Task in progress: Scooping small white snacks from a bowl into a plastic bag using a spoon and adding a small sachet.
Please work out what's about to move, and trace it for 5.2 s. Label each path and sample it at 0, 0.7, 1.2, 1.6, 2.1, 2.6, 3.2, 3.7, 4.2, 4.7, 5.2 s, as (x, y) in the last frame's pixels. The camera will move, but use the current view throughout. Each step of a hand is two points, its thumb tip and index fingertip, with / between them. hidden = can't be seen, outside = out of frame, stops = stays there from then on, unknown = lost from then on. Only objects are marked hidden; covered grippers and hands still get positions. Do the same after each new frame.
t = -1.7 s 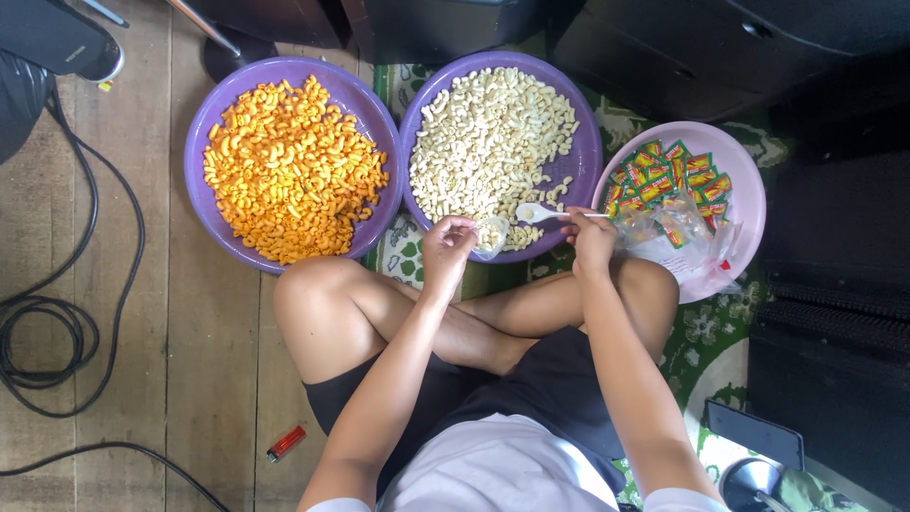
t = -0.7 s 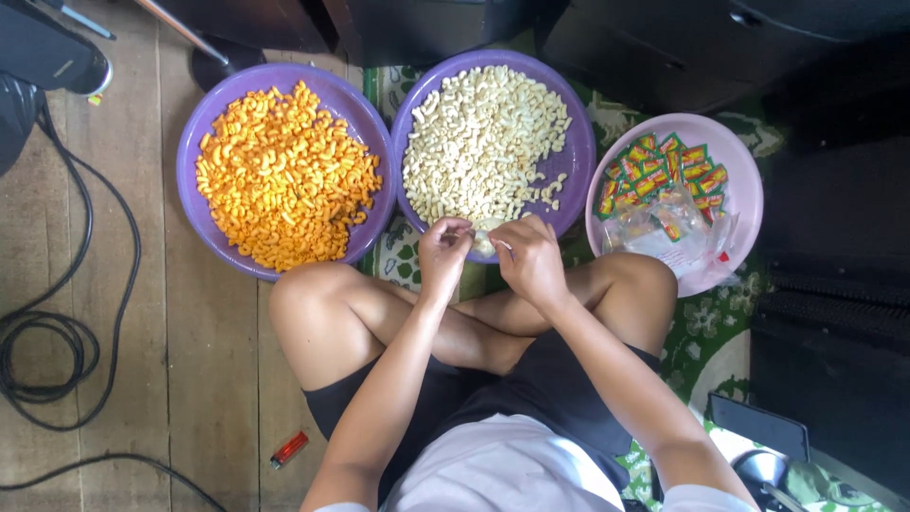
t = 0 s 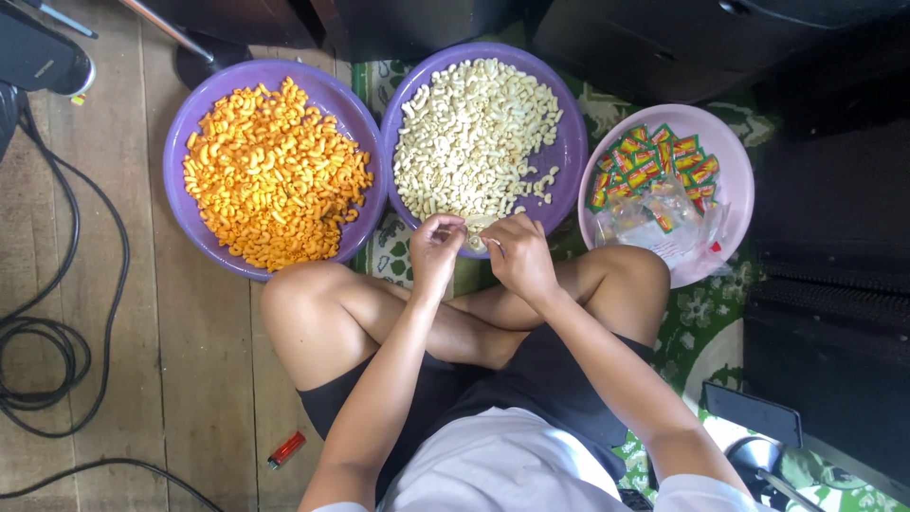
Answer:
white plastic spoon: (491, 240) (491, 237) (557, 208) (590, 179) (557, 187) (563, 186) (497, 236) (490, 243) (494, 238) (564, 208) (541, 204)
right hand: (487, 241)/(483, 241) (489, 237)/(485, 235) (581, 208)/(571, 208) (608, 176)/(600, 172) (568, 181)/(566, 178) (580, 180)/(577, 178) (493, 235)/(484, 231) (486, 240)/(481, 241) (492, 239)/(486, 238) (575, 199)/(573, 199) (553, 199)/(550, 196)

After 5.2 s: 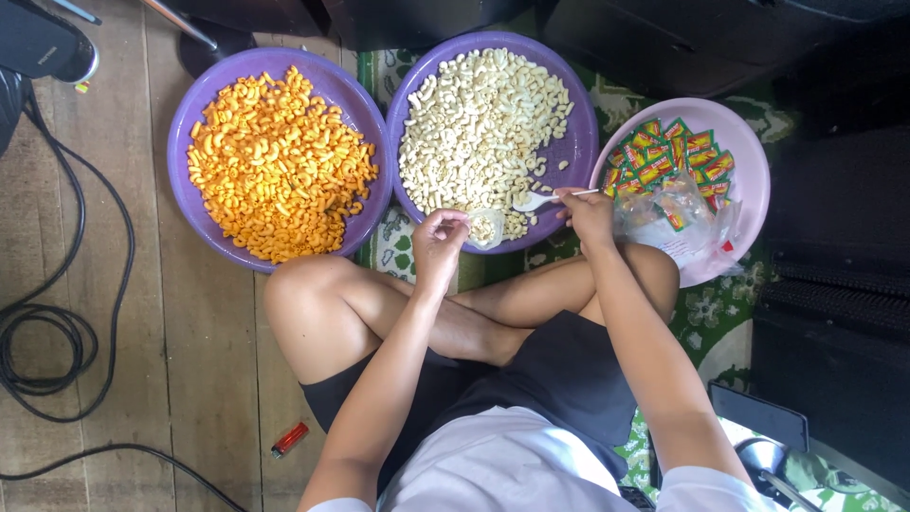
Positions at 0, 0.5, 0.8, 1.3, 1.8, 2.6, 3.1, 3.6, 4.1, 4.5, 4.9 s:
white plastic spoon: (549, 198) (552, 200) (553, 199) (531, 216) (504, 226) (498, 231) (502, 236) (499, 235) (582, 187) (559, 183) (561, 181)
right hand: (562, 193)/(558, 190) (564, 195)/(561, 191) (567, 194)/(566, 190) (545, 212)/(536, 207) (503, 225)/(499, 225) (492, 230)/(488, 231) (496, 231)/(491, 233) (493, 233)/(490, 234) (596, 184)/(591, 184) (567, 181)/(563, 176) (573, 180)/(568, 175)

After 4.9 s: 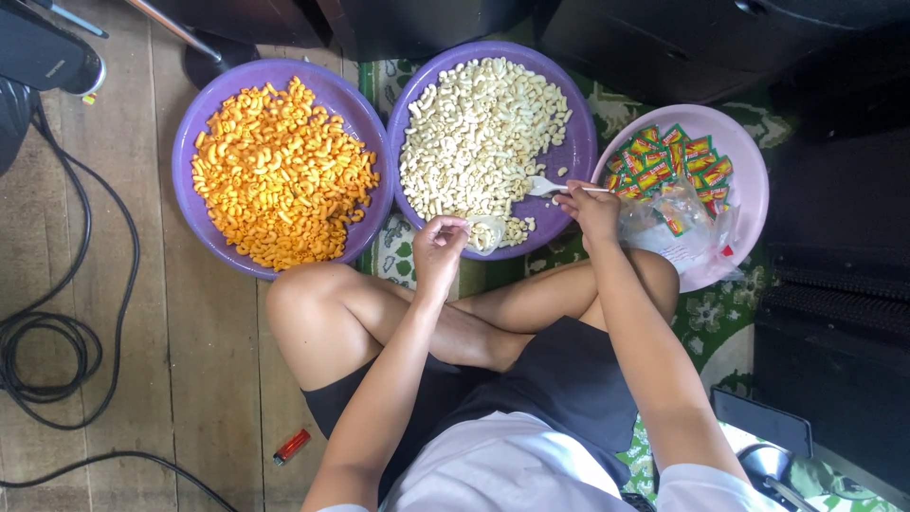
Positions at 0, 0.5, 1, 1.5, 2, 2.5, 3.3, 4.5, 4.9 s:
white plastic spoon: (560, 186) (562, 191) (529, 221) (503, 246) (507, 241) (578, 191) (555, 198) (503, 239) (541, 222)
right hand: (572, 186)/(568, 180) (578, 187)/(573, 184) (545, 220)/(537, 214) (494, 243)/(489, 241) (511, 242)/(503, 241) (589, 187)/(585, 185) (563, 194)/(560, 189) (498, 234)/(490, 235) (557, 220)/(550, 222)

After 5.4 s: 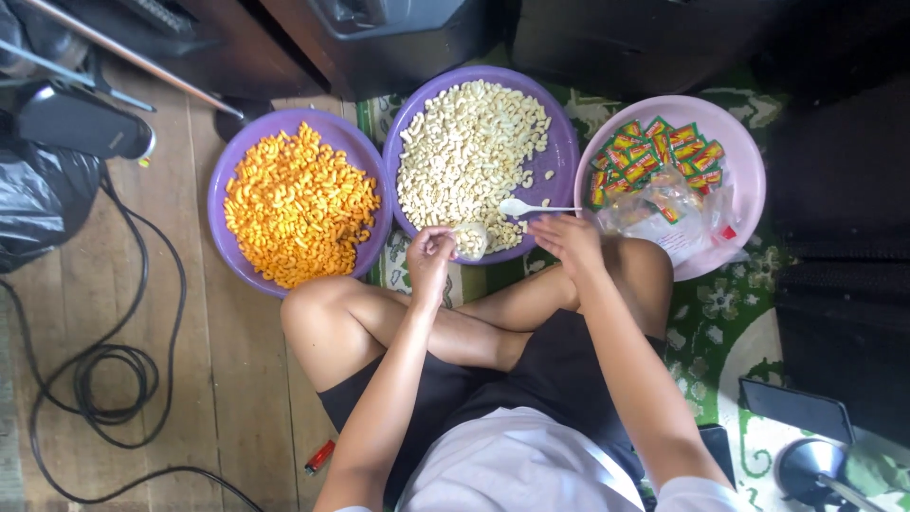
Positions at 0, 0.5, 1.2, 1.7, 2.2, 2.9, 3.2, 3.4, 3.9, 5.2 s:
small clear plastic bag: (469, 240) (475, 268) (501, 302) (502, 310) (499, 305) (485, 230) stops
left hand: (454, 240)/(453, 229) (458, 263)/(459, 251) (507, 327)/(496, 301) (504, 336)/(492, 311) (492, 310)/(493, 310) (481, 229)/(476, 215) (469, 221)/(460, 213) (464, 225)/(462, 215) (476, 242)/(469, 230) (638, 175)/(638, 149)
right hand: (543, 218)/(547, 215) (493, 273)/(487, 267) (513, 317)/(518, 320) (508, 335)/(516, 331) (507, 319)/(513, 327) (498, 231)/(495, 224) (498, 230)/(493, 214) (497, 228)/(494, 216) (502, 239)/(503, 227) (655, 157)/(677, 139)

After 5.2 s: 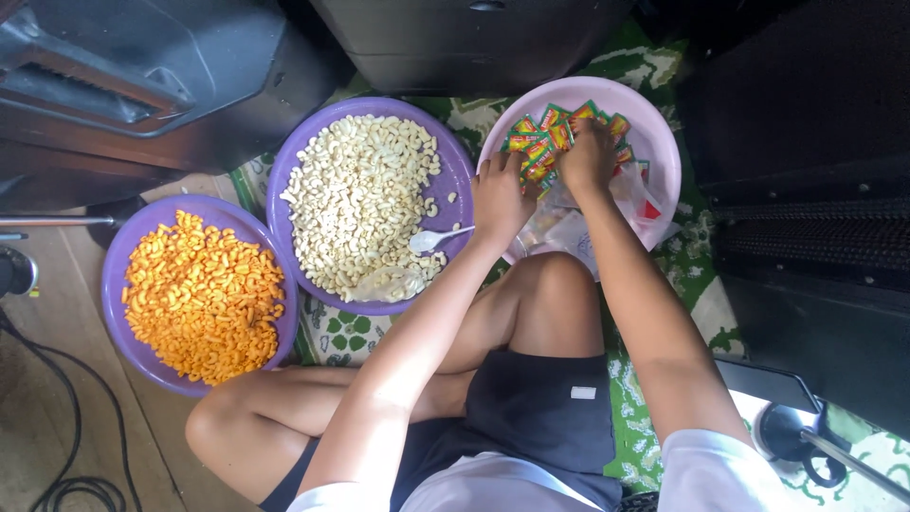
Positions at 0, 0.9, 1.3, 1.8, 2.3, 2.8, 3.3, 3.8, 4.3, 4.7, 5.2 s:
white plastic spoon: (441, 236) (441, 236) (441, 236) (441, 236) (441, 236) (441, 236) (441, 236) (441, 236) (442, 235) (459, 209) (449, 223)
green, yellow and red sachet: hidden (427, 240) (374, 283) (364, 294) (377, 301) (382, 307) (382, 308) (369, 318) stops
left hand: (532, 187)/(524, 161) (329, 291)/(323, 282) (353, 302)/(348, 298) (346, 307)/(350, 304) (345, 308)/(350, 305) (346, 308)/(349, 305) (351, 306)/(354, 303) (353, 306)/(353, 296) stops
right hand: (556, 151)/(574, 128) (438, 241)/(443, 221) (383, 279)/(380, 270) (378, 284)/(374, 282) (383, 295)/(381, 294) (389, 299)/(386, 297) (389, 304)/(386, 300) (421, 239)/(413, 237) (449, 234)/(447, 231) (468, 211)/(466, 208) (455, 228)/(456, 223)

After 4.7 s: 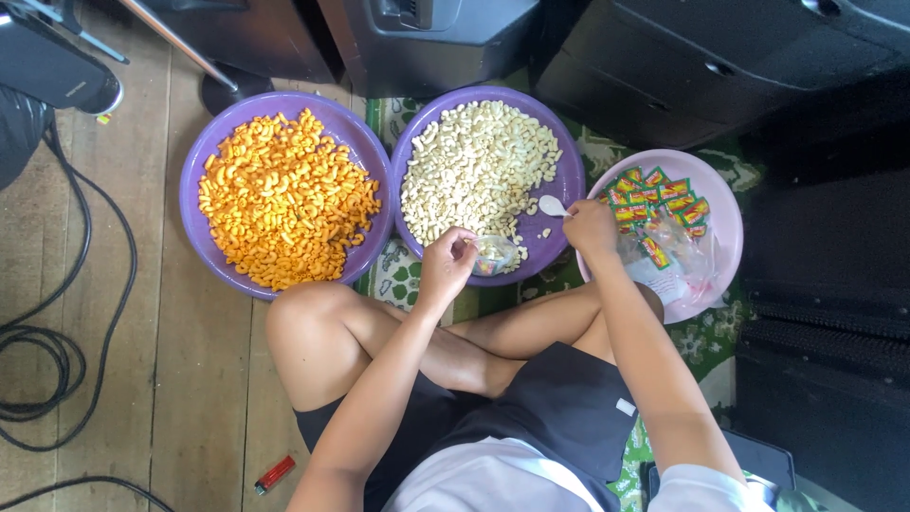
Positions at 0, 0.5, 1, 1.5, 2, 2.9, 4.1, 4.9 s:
white plastic spoon: (564, 213) (546, 222) (542, 220) (541, 243) (513, 258) (509, 253) (548, 225) (514, 253)
right hand: (571, 218)/(568, 216) (549, 229)/(549, 226) (547, 229)/(545, 222) (555, 257)/(548, 247) (525, 267)/(519, 257) (507, 250)/(503, 251) (570, 225)/(564, 219) (519, 256)/(515, 254)

